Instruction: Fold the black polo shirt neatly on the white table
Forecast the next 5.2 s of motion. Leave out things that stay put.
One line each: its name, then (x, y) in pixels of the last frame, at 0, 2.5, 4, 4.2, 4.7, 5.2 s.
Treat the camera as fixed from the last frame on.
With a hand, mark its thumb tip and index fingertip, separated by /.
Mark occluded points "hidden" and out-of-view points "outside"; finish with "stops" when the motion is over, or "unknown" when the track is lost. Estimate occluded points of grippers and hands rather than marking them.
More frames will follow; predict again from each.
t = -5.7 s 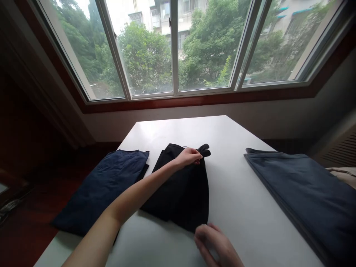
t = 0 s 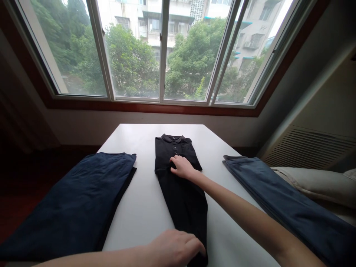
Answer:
black polo shirt: (182, 189) (191, 212) (181, 182) stops
right hand: (172, 168)/(171, 165) (265, 223)/(254, 210) (196, 147)/(197, 143) (188, 154)/(187, 147) (201, 148)/(196, 143) (227, 148)/(225, 148)

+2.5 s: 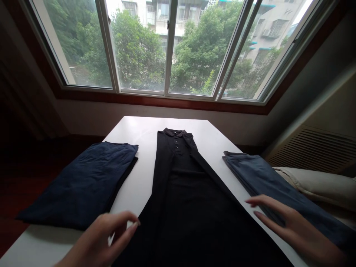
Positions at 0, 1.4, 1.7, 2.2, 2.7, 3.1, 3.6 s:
black polo shirt: (186, 200) (180, 174) (180, 175) (180, 176) (180, 176) (179, 173) (179, 173)
right hand: (254, 214)/(246, 202) (197, 142)/(198, 138) (189, 148)/(188, 141) (202, 143)/(197, 138) (228, 145)/(226, 144) (185, 143)/(186, 138) (182, 140)/(184, 136)

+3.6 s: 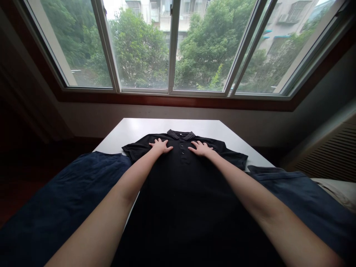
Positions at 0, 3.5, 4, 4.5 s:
black polo shirt: (184, 193) (180, 200) (182, 193) (183, 195)
left hand: (174, 147)/(167, 141) (132, 145)/(125, 138) (132, 146)/(130, 140) (132, 146)/(132, 140)
right hand: (188, 147)/(192, 142) outside (235, 158)/(231, 155) (236, 161)/(229, 152)

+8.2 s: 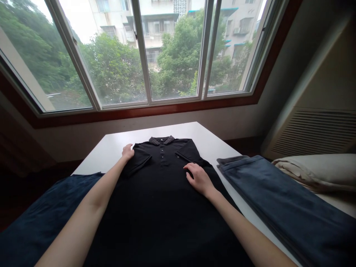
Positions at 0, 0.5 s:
left hand: (135, 151)/(134, 144) (152, 155)/(145, 148)

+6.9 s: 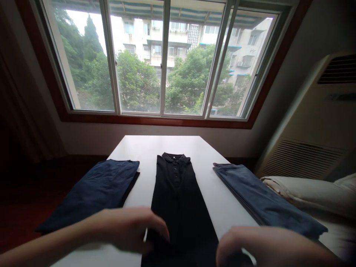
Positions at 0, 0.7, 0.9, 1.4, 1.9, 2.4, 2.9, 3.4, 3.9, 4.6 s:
black polo shirt: (179, 208) (176, 177) (176, 179) (181, 190) (227, 195) (263, 176) (266, 197) (258, 197) (260, 194) (259, 199)
left hand: (146, 245)/(165, 244) (159, 177)/(160, 170) (166, 171)/(170, 164) (194, 166)/(198, 169) (205, 152)/(205, 152) (223, 135)/(225, 135) (251, 152)/(254, 147) (214, 178)/(217, 170) (216, 167)/(216, 166) (217, 180)/(216, 174)

